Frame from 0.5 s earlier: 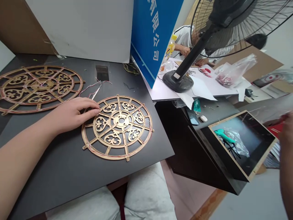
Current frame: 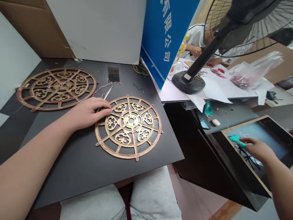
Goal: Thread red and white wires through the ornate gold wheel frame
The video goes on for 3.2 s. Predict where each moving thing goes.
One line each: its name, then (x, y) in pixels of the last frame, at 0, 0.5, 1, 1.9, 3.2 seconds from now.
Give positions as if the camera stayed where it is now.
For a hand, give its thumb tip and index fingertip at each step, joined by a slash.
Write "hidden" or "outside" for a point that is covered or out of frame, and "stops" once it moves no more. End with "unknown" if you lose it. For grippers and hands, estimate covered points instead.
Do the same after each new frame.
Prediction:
red and white twisted wire: hidden hidden hidden (146, 125) (151, 121)
left hand: (112, 112)/(111, 110) (110, 112)/(111, 111) (112, 111)/(111, 109) (110, 114)/(113, 110) (105, 110)/(111, 110)

